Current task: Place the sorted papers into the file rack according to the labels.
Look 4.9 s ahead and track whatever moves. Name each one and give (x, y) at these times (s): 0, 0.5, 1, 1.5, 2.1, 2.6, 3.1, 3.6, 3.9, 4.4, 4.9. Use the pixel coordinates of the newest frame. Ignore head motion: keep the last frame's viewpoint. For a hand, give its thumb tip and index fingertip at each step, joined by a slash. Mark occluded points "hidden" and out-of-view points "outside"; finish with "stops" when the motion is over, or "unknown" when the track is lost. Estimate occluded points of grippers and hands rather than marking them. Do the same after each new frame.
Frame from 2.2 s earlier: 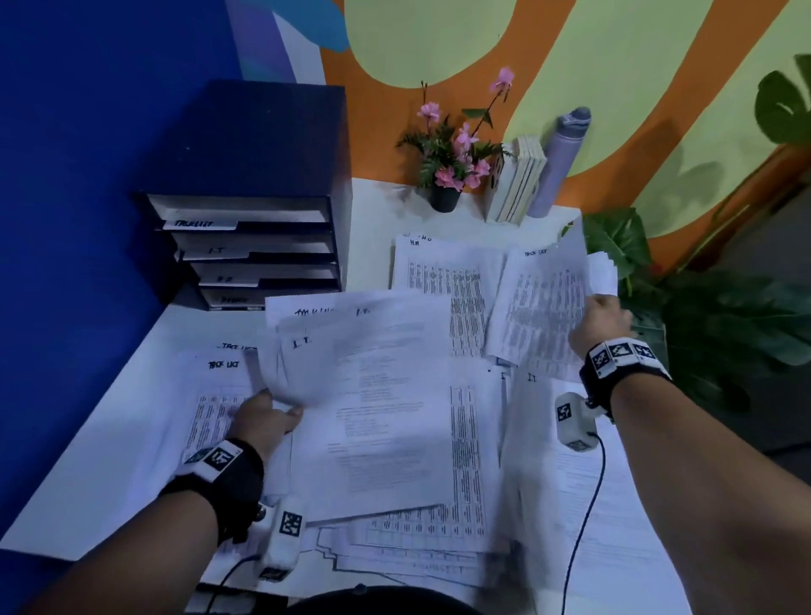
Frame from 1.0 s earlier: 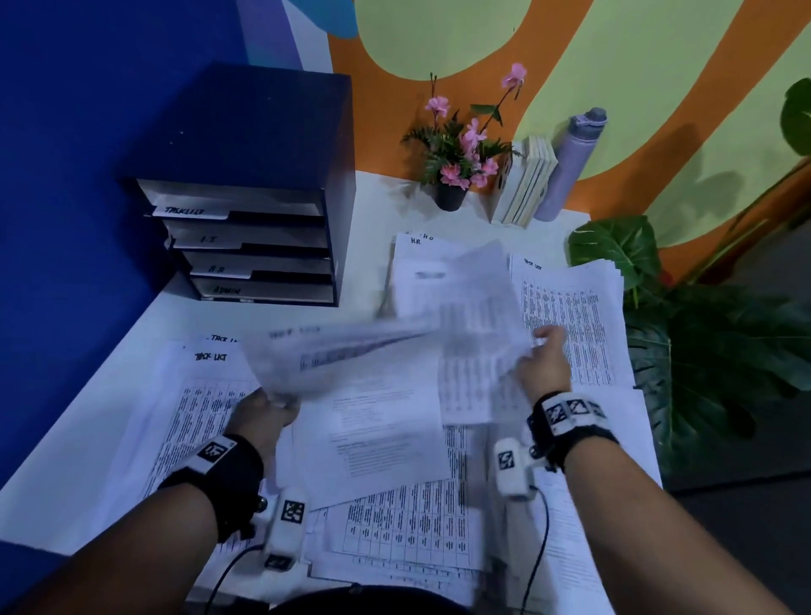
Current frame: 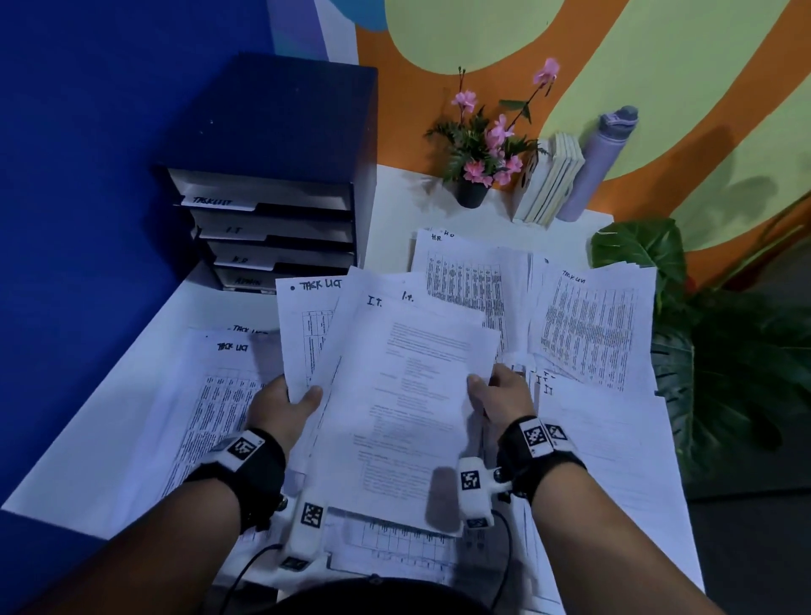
printed I.T. sheets: (403, 416) (389, 435) (370, 473) (352, 482) (556, 471) (593, 506) stops
task list sheet: (310, 330) (303, 346) (282, 375) (285, 366) (333, 381) (366, 371) (534, 312) (563, 313) (564, 324) stops
bunch of task list sheets: (213, 408) (213, 408) (213, 408) (213, 408) (213, 408) (213, 408) (213, 408) (213, 408) (213, 408) (256, 451) (267, 450)
left hand: (317, 387)/(316, 381) (286, 396)/(282, 380) (295, 418)/(285, 432) (288, 423)/(286, 421) (261, 387)/(290, 373) (305, 383)/(326, 355) (317, 406)/(298, 355) (283, 439)/(237, 397) (282, 460)/(248, 419) (223, 453)/(202, 407) (195, 425)/(194, 423)
right hand: (469, 377)/(480, 392) (466, 407)/(467, 412) (443, 435)/(440, 428) (429, 447)/(429, 446) (650, 432)/(653, 407) (497, 413)/(498, 412) (605, 381)/(607, 351) (586, 365)/(594, 331) (384, 404)/(397, 391) (324, 435)/(337, 438) (350, 446)/(346, 436)

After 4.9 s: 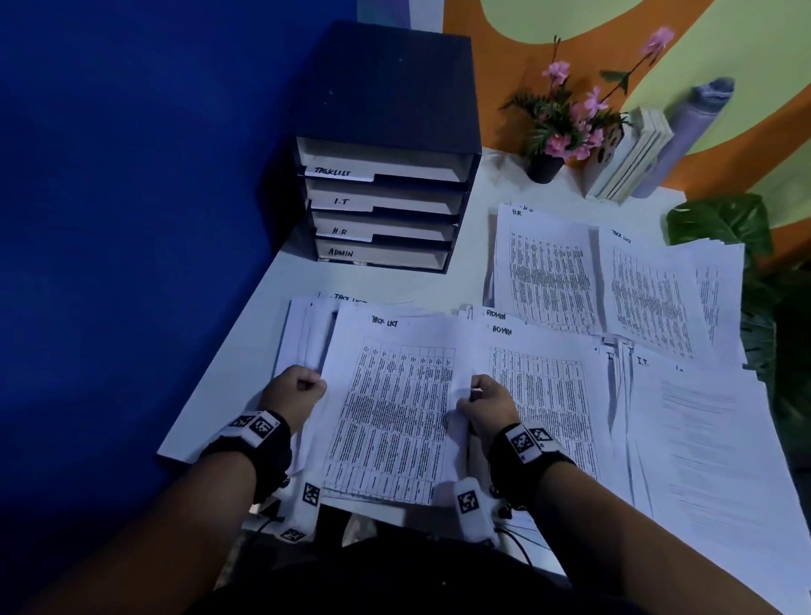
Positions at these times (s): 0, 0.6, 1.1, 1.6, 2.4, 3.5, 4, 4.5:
bunch of task list sheets: (390, 408) (391, 399) (403, 391) (414, 393) (396, 298) (686, 290) (671, 292) (671, 292)
bunch of task list sheets: hidden hidden hidden hidden hidden (381, 392) (392, 407) (405, 399)
left hand: (321, 384)/(319, 383) (324, 385)/(319, 377) (326, 365)/(322, 363) (328, 366)/(327, 363) (337, 311)/(339, 295) (400, 395)/(358, 361) (374, 428)/(320, 364) (330, 381)/(313, 378)
right hand: (461, 408)/(458, 398) (450, 387)/(452, 388) (462, 371)/(454, 363) (475, 371)/(466, 371) (469, 333)/(468, 320) (654, 345)/(659, 326) (446, 397)/(452, 397) (458, 393)/(463, 394)

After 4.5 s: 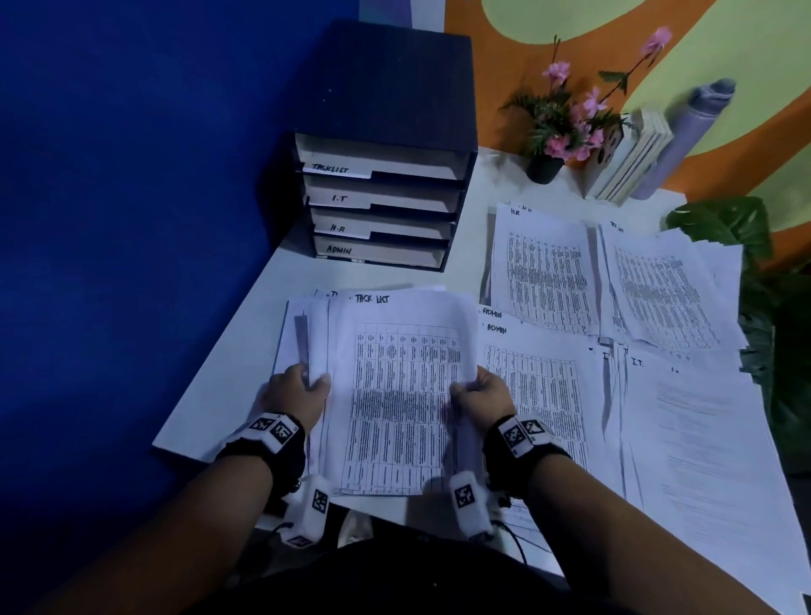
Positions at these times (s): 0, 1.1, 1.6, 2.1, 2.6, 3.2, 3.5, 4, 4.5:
bunch of task list sheets: (399, 396) (417, 393) (425, 415) (428, 403) (415, 376) (426, 375) (432, 348) (443, 299) (660, 292)
left hand: (325, 377)/(309, 373) (316, 355)/(319, 367) (331, 414)/(304, 357) (304, 376)/(300, 365) (290, 338)/(293, 337) (319, 335)/(323, 347) (342, 307)/(349, 304) (389, 302)/(382, 283) (415, 345)/(397, 317)
right hand: (452, 390)/(456, 391) (476, 394)/(475, 382) (503, 404)/(496, 408) (496, 403)/(504, 401) (479, 369)/(479, 366) (488, 377)/(488, 363) (499, 337)/(502, 334) (533, 347)/(531, 346) (737, 349)/(742, 346)

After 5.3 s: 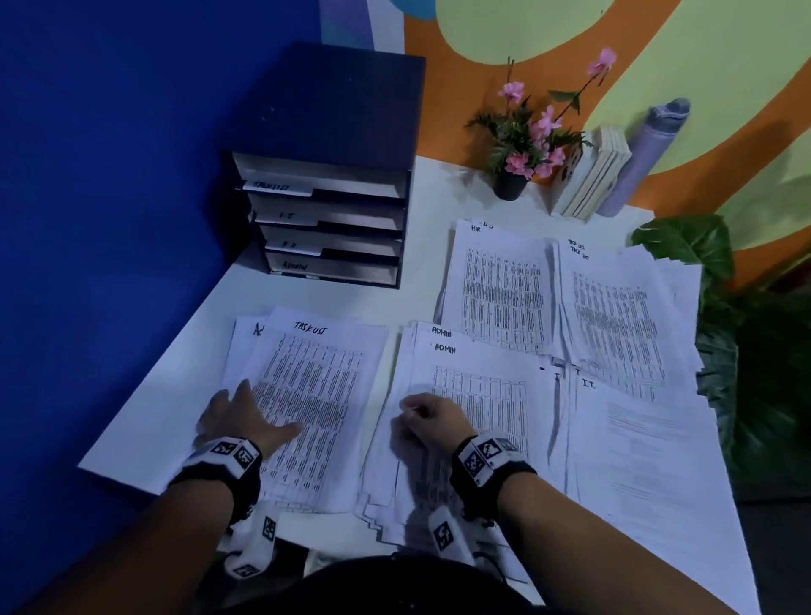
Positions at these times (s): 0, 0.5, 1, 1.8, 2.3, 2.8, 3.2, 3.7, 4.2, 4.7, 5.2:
task list sheet: (308, 406) (322, 413) (324, 439) (401, 354) (612, 315) (641, 337) (641, 337) (641, 337) (633, 315) (622, 316) (622, 316)
Admin sheets: (247, 349) (247, 349) (247, 388) (302, 351) (438, 372) (468, 382) (473, 403) (484, 418) stops
task list sheet: hidden hidden hidden hidden (311, 398) (311, 398) (311, 398) (311, 398) (311, 398) (311, 398) (284, 411)
left hand: (304, 423)/(241, 380) (265, 403)/(264, 378) (262, 427)/(238, 383) (278, 355)/(278, 356) (358, 359)/(356, 357) (395, 361)/(388, 359) (379, 372)/(384, 379) (331, 389)/(318, 370) (290, 411)/(247, 379) (291, 426)/(237, 398) (275, 402)/(267, 421)
right hand: (405, 414)/(398, 409) (394, 396)/(398, 399) (404, 420)/(398, 418) (478, 386)/(496, 354) (671, 356)/(667, 334) (526, 354)/(534, 347) (527, 371)/(538, 354) (595, 399)/(595, 385) (602, 346)/(592, 316) (383, 419)/(383, 402) (377, 399)/(389, 404)

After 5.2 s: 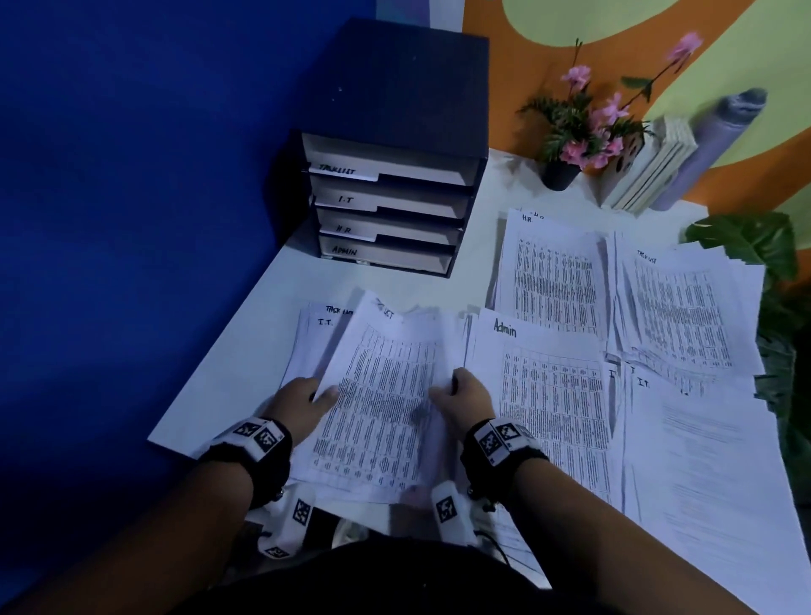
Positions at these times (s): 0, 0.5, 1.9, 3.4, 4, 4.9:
task list sheet: (378, 399) (396, 408) (711, 306) (694, 314) stops
lined I.T. sheets: (319, 342) (329, 359) (496, 358) (634, 444) (704, 476) (704, 476)
left hand: (335, 387)/(326, 405) (329, 407)/(305, 373) (451, 353)/(437, 350) (478, 368)/(475, 353) (351, 410)/(310, 367) (326, 397)/(294, 362)
right hand: (435, 387)/(448, 393) (476, 404)/(478, 410) (746, 358)/(752, 333) (738, 447)/(742, 431) (551, 412)/(540, 397) (448, 397)/(456, 404)

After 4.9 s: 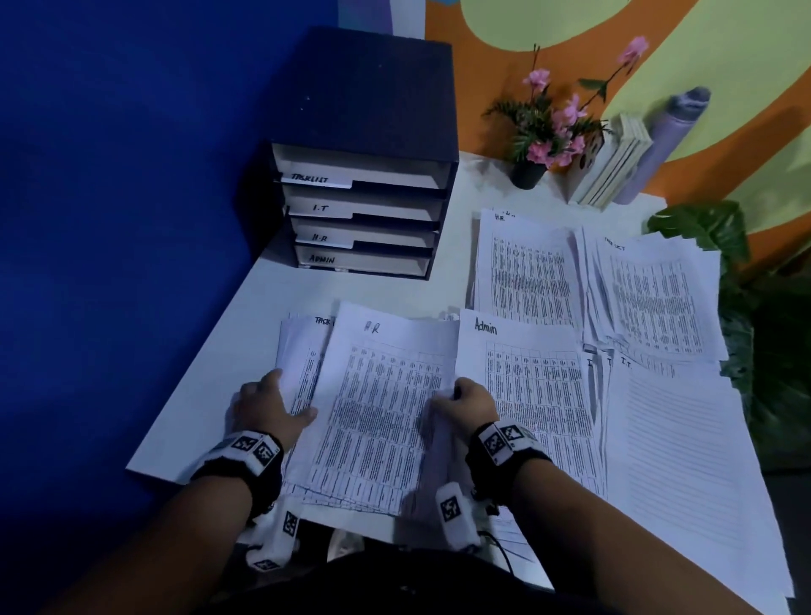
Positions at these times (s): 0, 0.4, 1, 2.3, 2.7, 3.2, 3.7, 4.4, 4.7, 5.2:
H.R. sheet: (378, 406) (377, 427) (407, 406) (547, 300) stops
bunch of task list sheets: (308, 361) (315, 372) (320, 342) (396, 367) (409, 380) (418, 390) (402, 419) (433, 368) (449, 335) (659, 291)
Admin sheet: hidden hidden hidden (295, 336) (300, 340) (305, 347) (297, 334) (344, 335) (358, 301) (444, 353)
left hand: (313, 408)/(278, 374) (294, 406)/(276, 388) (292, 367)/(291, 374) (334, 384)/(322, 370) (312, 377)/(308, 376) (293, 366)/(293, 367) (305, 368)/(298, 361) (345, 339)/(347, 351) (387, 340)/(376, 337) (397, 347)/(392, 348)
right hand: (435, 398)/(443, 404) (442, 415)/(451, 410) (468, 373)/(476, 347) (442, 339)/(458, 326) (458, 356)/(464, 366) (478, 379)/(474, 365) (454, 391)/(451, 374) (500, 339)/(511, 352) (518, 361)/(536, 319) (731, 349)/(716, 316)

